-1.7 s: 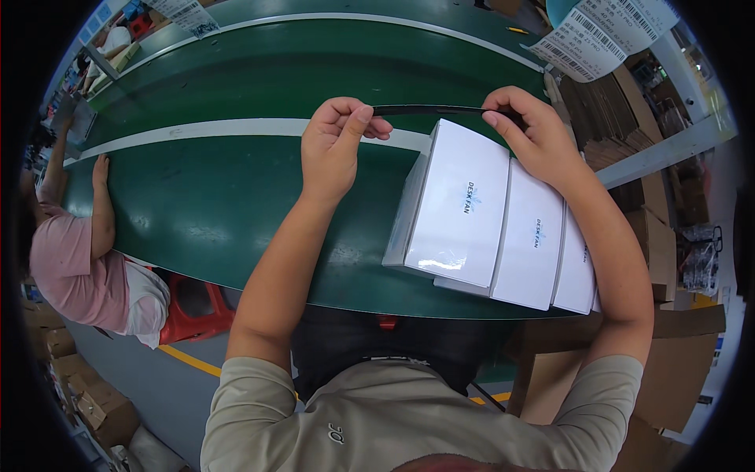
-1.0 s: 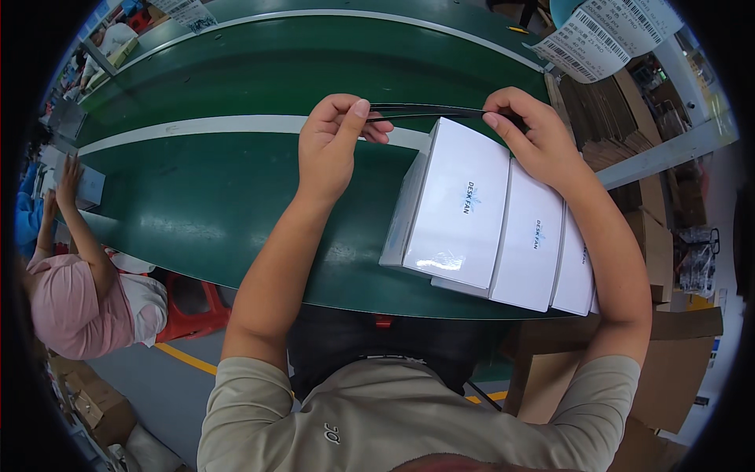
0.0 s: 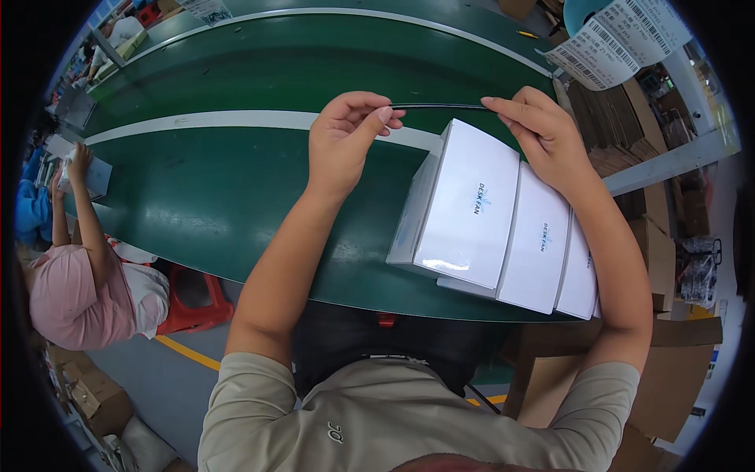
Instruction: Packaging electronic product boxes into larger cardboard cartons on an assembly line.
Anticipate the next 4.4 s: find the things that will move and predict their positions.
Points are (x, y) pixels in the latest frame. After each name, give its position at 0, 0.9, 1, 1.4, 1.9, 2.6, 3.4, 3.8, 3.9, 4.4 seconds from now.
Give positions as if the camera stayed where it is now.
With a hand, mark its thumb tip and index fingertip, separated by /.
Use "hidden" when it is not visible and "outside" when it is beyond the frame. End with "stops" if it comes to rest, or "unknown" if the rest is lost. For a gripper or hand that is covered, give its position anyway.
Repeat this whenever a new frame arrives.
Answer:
bunch of black twist ties: (441, 106) (445, 103) (444, 104) (458, 107) (456, 106) (455, 103) (465, 93) stops
left hand: (383, 108)/(382, 97) (388, 117)/(383, 105) (388, 119)/(384, 110) (397, 131)/(398, 126) (396, 132)/(397, 126) (396, 135)/(400, 129) (394, 132)/(396, 127) (395, 130)/(396, 124) (395, 129)/(395, 122) (398, 123)/(397, 119)
right hand: (506, 119)/(488, 105) (501, 114)/(501, 108) (501, 114)/(500, 108) (502, 112)/(501, 105) (503, 113)/(501, 107) (504, 112)/(503, 107) stops

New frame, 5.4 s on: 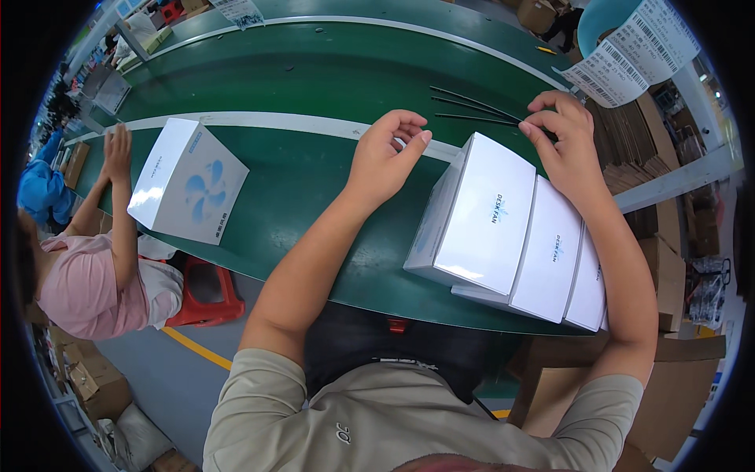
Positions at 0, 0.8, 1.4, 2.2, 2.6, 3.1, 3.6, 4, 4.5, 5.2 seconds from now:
bunch of black twist ties: (484, 110) (504, 111) (484, 108) (486, 108) (492, 101) (492, 120) hidden hidden hidden hidden
row of white desk fan boxes: (527, 237) (527, 237) (527, 237) (527, 237) (527, 237) (527, 237) (527, 237) (527, 237) (527, 237) (551, 239)
white desk fan box: (189, 182) (189, 182) (189, 182) (189, 182) (189, 182) (189, 182) (246, 165) (376, 181) (364, 159) (410, 226)
left hand: (428, 137)/(423, 123) (447, 152)/(444, 148) (439, 152)/(435, 149) (445, 165)/(443, 163) (443, 166)/(439, 163) (295, 152)/(262, 141) (250, 203)/(198, 194) (381, 259)/(325, 213) (366, 237)/(325, 194) (273, 226)/(307, 194)
right hand: (529, 124)/(536, 122) (540, 135)/(545, 141) (532, 128)/(520, 118) (528, 127)/(522, 120) (526, 125)/(525, 121) (526, 133)/(527, 136) (506, 163)/(502, 164) (500, 164)/(497, 159) (600, 168)/(610, 162) (639, 298)/(609, 283)

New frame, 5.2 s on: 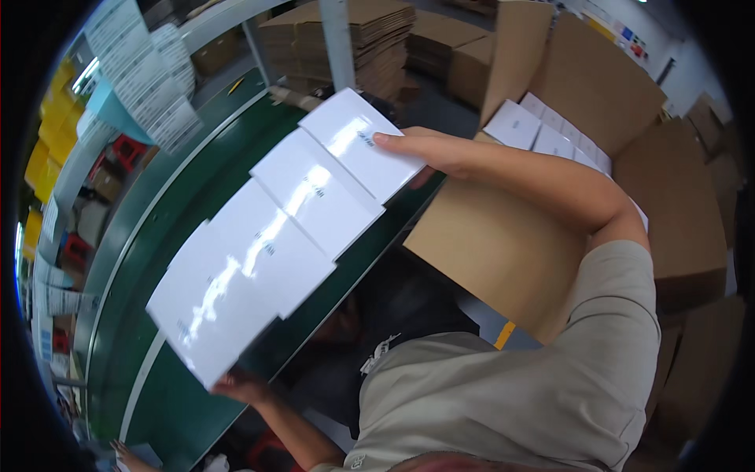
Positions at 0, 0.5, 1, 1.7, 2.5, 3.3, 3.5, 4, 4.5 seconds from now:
row of white desk fan boxes: (295, 210) (400, 4) (702, 105) (627, 150) (585, 139) (591, 146) stops
white desk fan box: (191, 324) hidden (420, 40) (552, 88) hidden (536, 102) stops
long strip of barcode labels: (139, 77) (139, 77) (139, 77) (139, 77) (139, 77) (139, 77) (139, 77) (138, 147) (91, 182)
right hand: (379, 136)/(382, 156) (679, 46)/(651, 8) (727, 191)/(721, 166) (678, 195)/(673, 195) (612, 188)/(613, 172) (310, 186)/(298, 174) (288, 158)/(277, 139) (203, 179)/(202, 163) (190, 177)/(189, 185)

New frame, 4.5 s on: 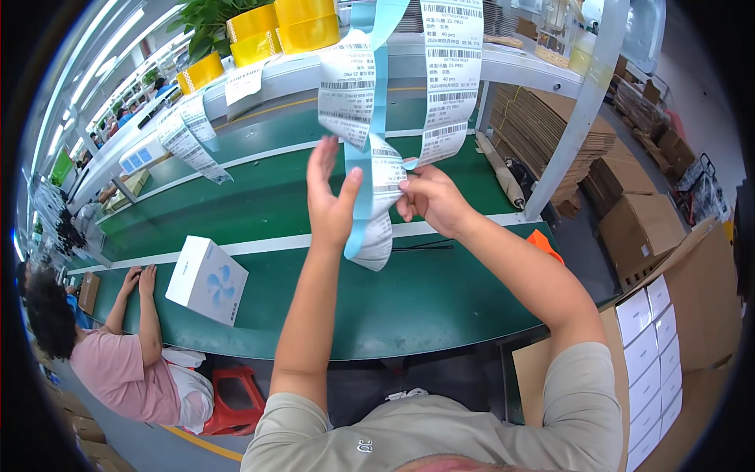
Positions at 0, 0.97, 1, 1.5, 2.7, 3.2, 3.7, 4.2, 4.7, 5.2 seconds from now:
long strip of barcode labels: (380, 153) (275, 185) (263, 184) (262, 100) (176, 108) (197, 21) outside (336, 54) (400, 175) (460, 362)
left hand: (356, 170)/(326, 139) (213, 116)/(252, 98) (206, 119)/(241, 101) (229, 128)/(258, 115) (89, 94)/(131, 44) (77, 72)/(126, 22) (111, 48)/(169, 14) (285, 43)/(329, 53) (353, 254)/(382, 212) (218, 361)/(245, 365)
right hand: (400, 176)/(390, 177) (495, 14)/(479, 15) (496, 5)/(478, 6) unknown

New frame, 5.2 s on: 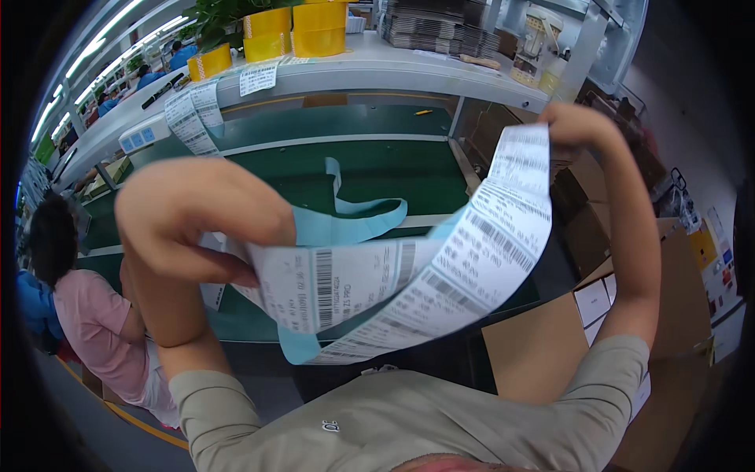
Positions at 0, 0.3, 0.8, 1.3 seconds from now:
long strip of barcode labels: (425, 283) (384, 173) (457, 182) (433, 164)
left hand: (248, 272)/(276, 268) (268, 75)/(287, 51) unknown
right hand: (538, 140)/(547, 148) (498, 230)/(498, 226) (445, 186)/(420, 162) (443, 115)/(413, 102)

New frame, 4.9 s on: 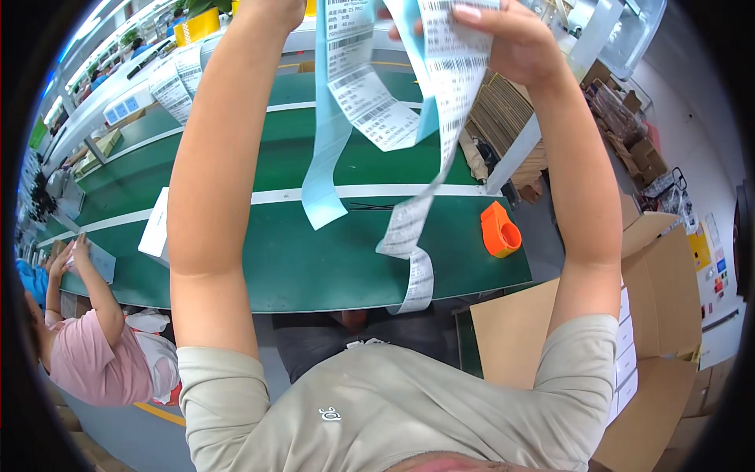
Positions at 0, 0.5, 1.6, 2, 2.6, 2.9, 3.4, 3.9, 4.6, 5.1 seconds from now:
long strip of barcode labels: (419, 106) (415, 109) (305, 138) (280, 140) (276, 80) (311, 45) (352, 42) (380, 32) (413, 12) (418, 10)
right hand: (458, 8)/outside outside (323, 140)/(328, 106) (295, 222)/(272, 199) (281, 189)/(270, 168) outside unknown

